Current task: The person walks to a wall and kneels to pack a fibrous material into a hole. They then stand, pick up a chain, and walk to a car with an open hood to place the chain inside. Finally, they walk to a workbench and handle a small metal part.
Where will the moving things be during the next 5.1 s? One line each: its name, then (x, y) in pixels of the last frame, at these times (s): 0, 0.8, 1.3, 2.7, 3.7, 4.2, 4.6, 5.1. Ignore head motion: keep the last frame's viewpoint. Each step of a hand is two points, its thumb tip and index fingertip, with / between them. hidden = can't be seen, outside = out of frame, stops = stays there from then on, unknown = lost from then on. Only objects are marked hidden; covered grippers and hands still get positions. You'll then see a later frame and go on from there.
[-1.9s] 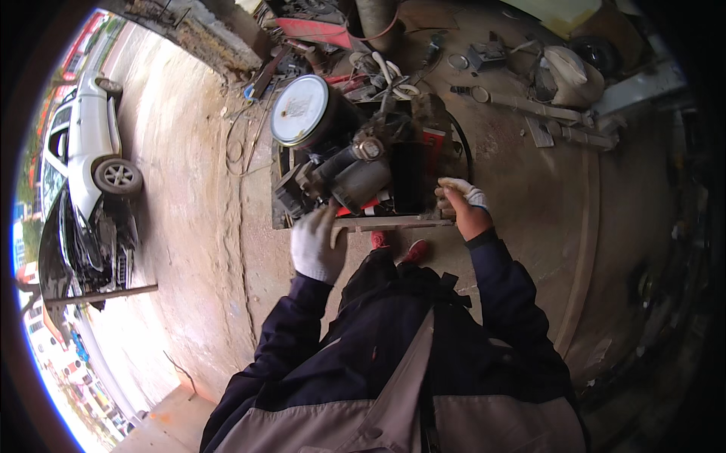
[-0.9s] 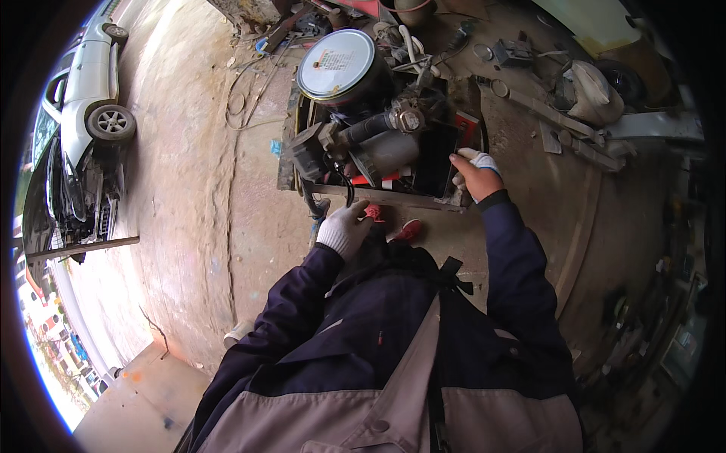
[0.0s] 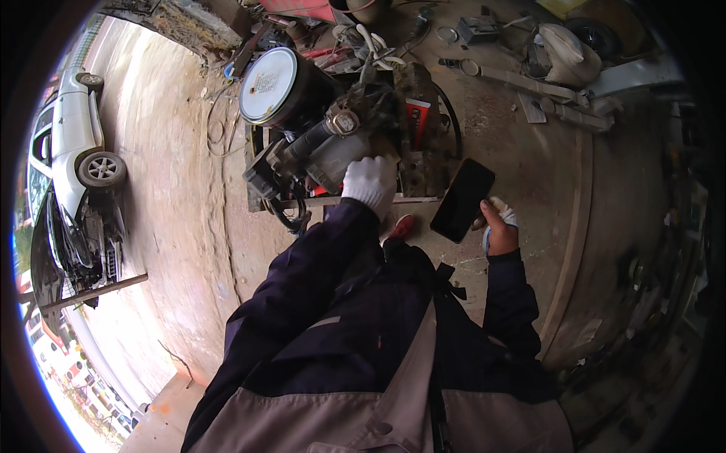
black smartphone: (463, 200) (471, 211) (470, 204) (404, 158) (402, 153) stops
cordless impact wrench: (304, 147) (304, 147) (304, 147) (304, 147) (300, 180) (282, 193) (251, 192) (261, 187)
flat beige scraper: hidden (361, 153) (377, 192) (335, 209) hidden hidden hidden hidden
left hand: (388, 174)/(384, 169) (358, 158)/(363, 139) (352, 220)/(366, 204) (313, 238)/(316, 222) (270, 235)/(268, 228) (278, 243)/(280, 243) (283, 248)/(281, 246) (277, 244)/(276, 238)
right hand: (486, 201)/(481, 206) (490, 214)/(484, 218) (490, 206)/(484, 208) (423, 153)/(436, 122) (344, 175)/(332, 138) (306, 193)/(296, 191) (238, 231)/(231, 229) (248, 219)/(246, 214)

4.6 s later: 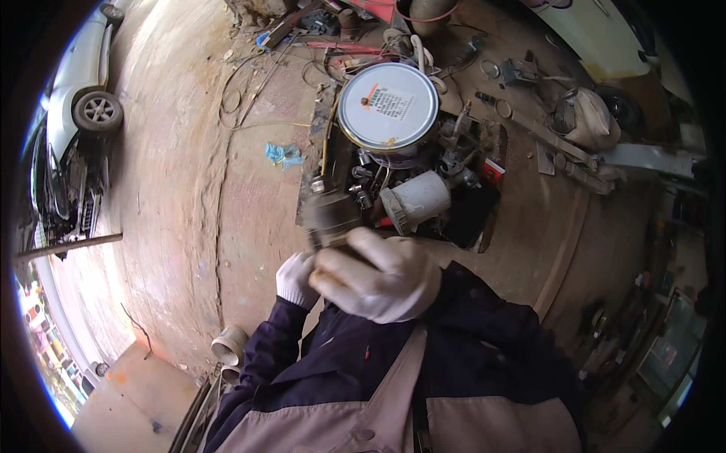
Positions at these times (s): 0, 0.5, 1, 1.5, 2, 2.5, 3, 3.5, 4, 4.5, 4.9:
cordless impact wrench: (335, 221) (345, 216) (398, 209) (398, 198) (418, 186) stops
flat beige scraper: hidden hidden hidden (347, 229) (352, 182) (373, 171) (373, 171) (373, 171) (373, 171) (373, 171) hidden
left hand: (320, 266)/(318, 264) (318, 263)/(319, 257) (328, 255)/(329, 252) (311, 236)/(315, 229) (366, 206)/(377, 192) (403, 226)/(417, 214) (381, 194)/(380, 179) (390, 191)/(385, 181) (411, 200)/(412, 185) (512, 300)/(508, 282) (548, 265)/(543, 255)
right hand: (329, 272)/(327, 272) (344, 262)/(346, 258) (431, 221)/(452, 198) (437, 221)/(471, 185) (459, 246)/(478, 223) (497, 228)/(503, 214) (459, 123)/(454, 116) (510, 181)/(503, 176) (521, 235)/(513, 218) (521, 286)/(510, 238) (571, 269)/(562, 223)

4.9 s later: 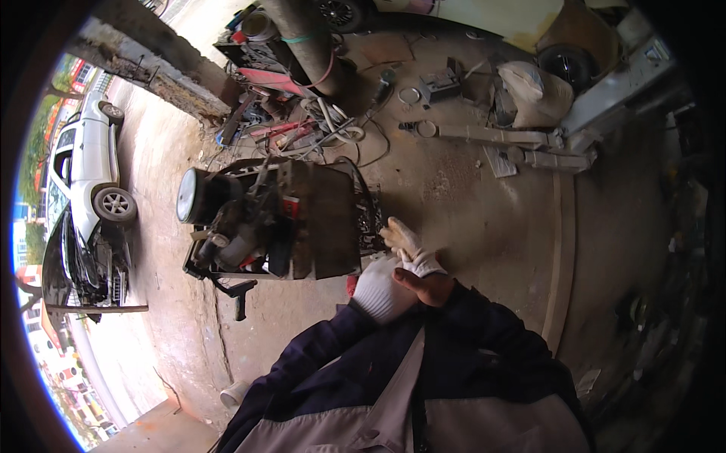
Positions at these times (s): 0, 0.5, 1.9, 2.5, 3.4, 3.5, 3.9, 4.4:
left hand: (413, 280)/(411, 269) (477, 252)/(468, 251) (443, 37)/(440, 40) outside outside outside outside outside
right hand: (394, 276)/(393, 224) (477, 208)/(463, 184) (426, 68)/(423, 74) (390, 19)/(383, 17) outside outside outside (273, 7)/(261, 10)

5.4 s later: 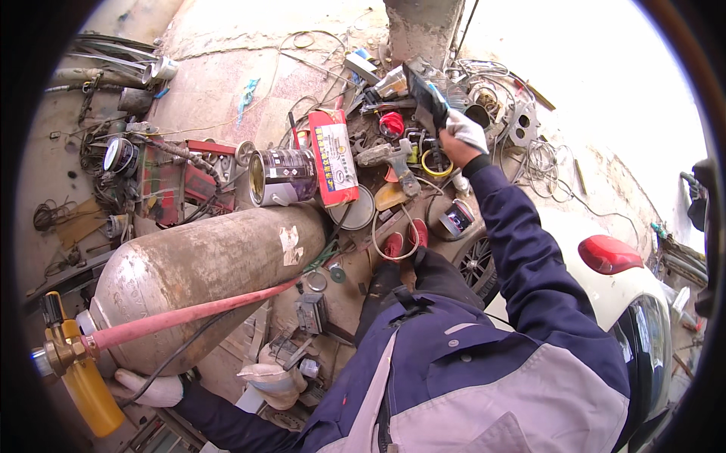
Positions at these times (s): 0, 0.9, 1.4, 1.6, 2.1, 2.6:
black plastic bag with label: (425, 100) (405, 129) stops
gray corded glue gun: (389, 157) (387, 157) (425, 164) (417, 175) (409, 151) (413, 156)
right hand: (444, 127)/(441, 114) (404, 186)/(413, 158) (447, 187)/(452, 167) (441, 191)/(447, 170) (428, 169)/(435, 148) (329, 194)/(351, 162)

